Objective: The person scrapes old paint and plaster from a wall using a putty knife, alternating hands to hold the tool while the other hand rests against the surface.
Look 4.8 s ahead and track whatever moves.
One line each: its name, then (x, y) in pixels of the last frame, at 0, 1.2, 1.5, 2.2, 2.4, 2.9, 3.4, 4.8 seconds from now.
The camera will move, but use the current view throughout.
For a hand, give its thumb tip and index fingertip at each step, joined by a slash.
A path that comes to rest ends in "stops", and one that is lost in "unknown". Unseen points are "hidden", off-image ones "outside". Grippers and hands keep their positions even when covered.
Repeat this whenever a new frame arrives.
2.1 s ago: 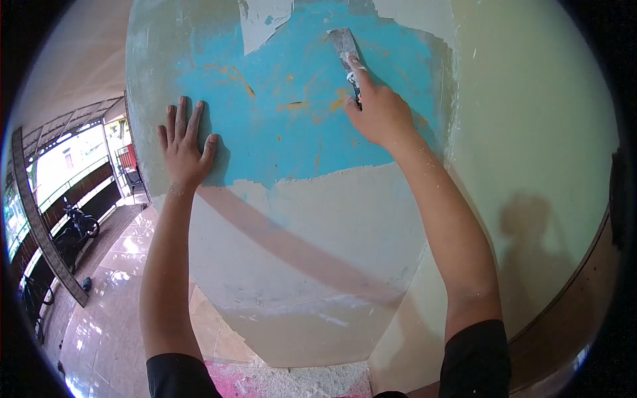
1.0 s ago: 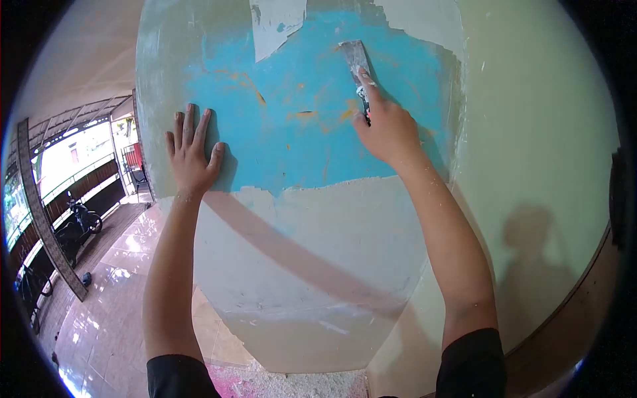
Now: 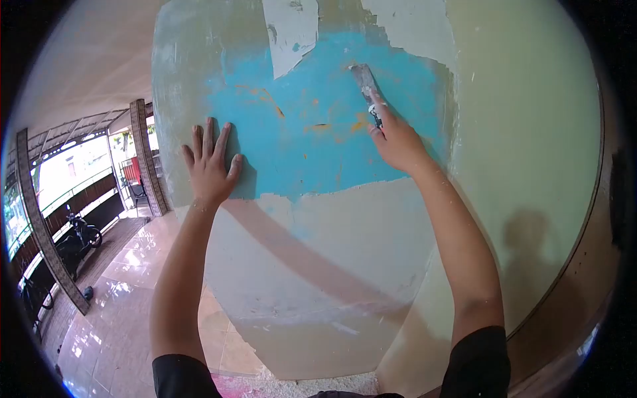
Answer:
putty knife with black and orange handle: (371, 97) (377, 71) (362, 51) (338, 4) outside (359, 38) (365, 81) (367, 50)
left hand: (236, 155)/(226, 124) (264, 86)/(245, 42) (263, 78)/(242, 41) unknown
right hand: (372, 129)/(374, 92) (383, 95)/(393, 78) (368, 76)/(374, 60) (350, 14)/(352, 6) (343, 10)/(348, 2) (364, 62)/(369, 44) (364, 110)/(375, 83) (390, 76)/(382, 49)

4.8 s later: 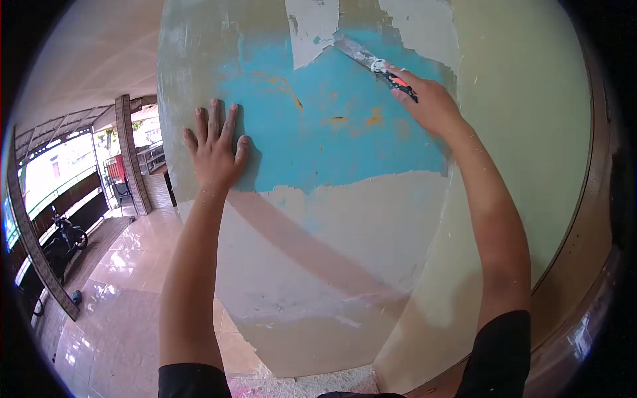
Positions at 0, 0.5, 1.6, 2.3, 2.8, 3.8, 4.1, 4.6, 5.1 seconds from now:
putty knife with black and orange handle: (378, 67) (376, 68) (266, 134) (302, 89) (327, 60) (321, 53) (324, 33) (322, 24) (308, 25)
left hand: (239, 137)/(233, 105) (243, 138)/(232, 107) (256, 179)/(257, 136) (290, 125)/(295, 87) (321, 91)/(320, 58) (316, 82)/(313, 49) (326, 57)/(318, 29) (325, 48)/(316, 24) (303, 50)/(298, 25)
right hand: (397, 92)/(391, 66) (394, 93)/(389, 72) (397, 125)/(402, 102) (399, 126)/(403, 103) unknown

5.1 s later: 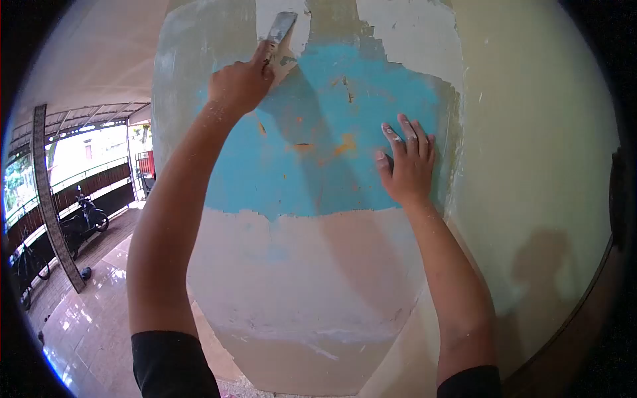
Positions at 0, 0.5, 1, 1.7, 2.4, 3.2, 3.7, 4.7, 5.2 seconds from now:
putty knife with black and orange handle: (273, 44) (249, 64) (251, 77) (245, 121) (231, 62) (239, 70) (243, 77) (240, 83) (219, 80)
left hand: (267, 71)/(264, 45) (247, 92)/(242, 63) (251, 107)/(243, 77) (244, 160)/(235, 121) (230, 84)/(229, 60) (240, 96)/(235, 68) (244, 110)/(237, 78) (238, 116)/(236, 83) (199, 115)/(214, 83)

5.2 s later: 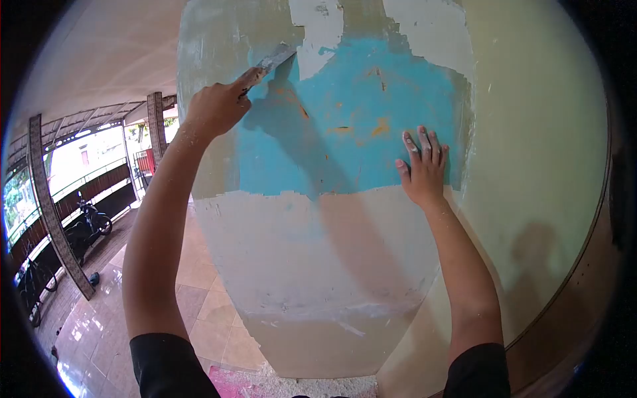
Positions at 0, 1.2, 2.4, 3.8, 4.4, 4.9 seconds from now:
putty knife with black and orange handle: (263, 68) (283, 57) (345, 117) (336, 38) (381, 60) (375, 90)
left hand: (243, 101)/(256, 70) (276, 81)/(275, 57) (334, 164)/(331, 115) (248, 120)/(240, 90) unknown
right hand: (400, 161)/(406, 134) (398, 163)/(405, 138) (339, 131)/(334, 140) (351, 51)/(351, 36) (384, 76)/(395, 62) (383, 111)/(387, 92)

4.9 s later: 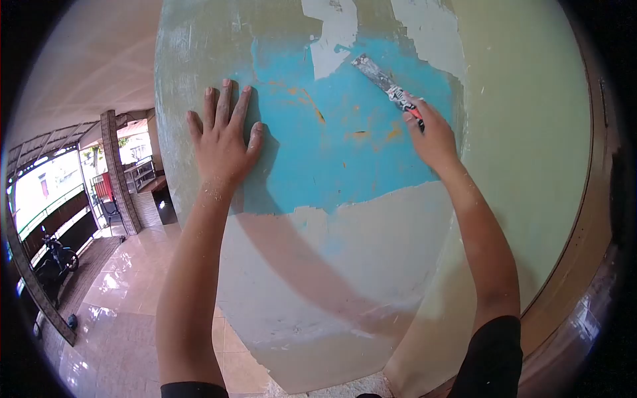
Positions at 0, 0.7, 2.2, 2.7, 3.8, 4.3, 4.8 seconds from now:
putty knife with black and orange handle: (396, 95) (401, 77) (405, 49) (391, 92) (354, 119) (349, 121) (345, 121)
right hand: (406, 116)/(408, 97) (418, 92)/(411, 74) (430, 62)/(419, 46) (410, 108)/(403, 90) (364, 144)/(364, 126) (361, 148)/(361, 125) (357, 147)/(355, 125)

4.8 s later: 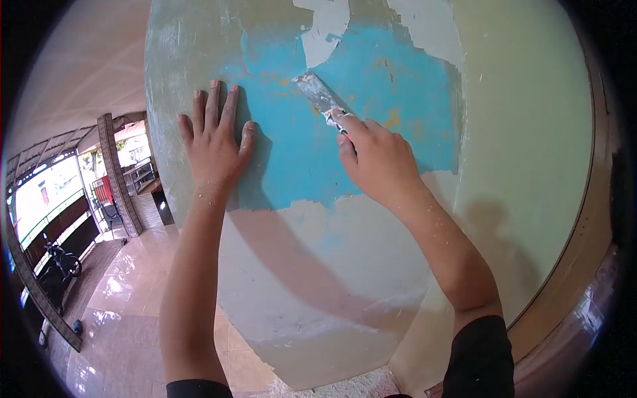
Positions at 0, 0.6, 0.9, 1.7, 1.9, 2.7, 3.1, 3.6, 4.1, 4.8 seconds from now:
putty knife with black and orange handle: (332, 114) (360, 133) (363, 108) (390, 63) (392, 66) (392, 64) (392, 66) (399, 77) (415, 54) (407, 43)
right hand: (345, 141)/(343, 119) (369, 160)/(368, 137) (368, 132)/(370, 110) (391, 80)/(396, 68) (393, 81)/(399, 69) (392, 89)/(402, 69) (394, 96)/(399, 69) (404, 110)/(406, 83) (419, 79)/(418, 58) (405, 64)/(409, 46)

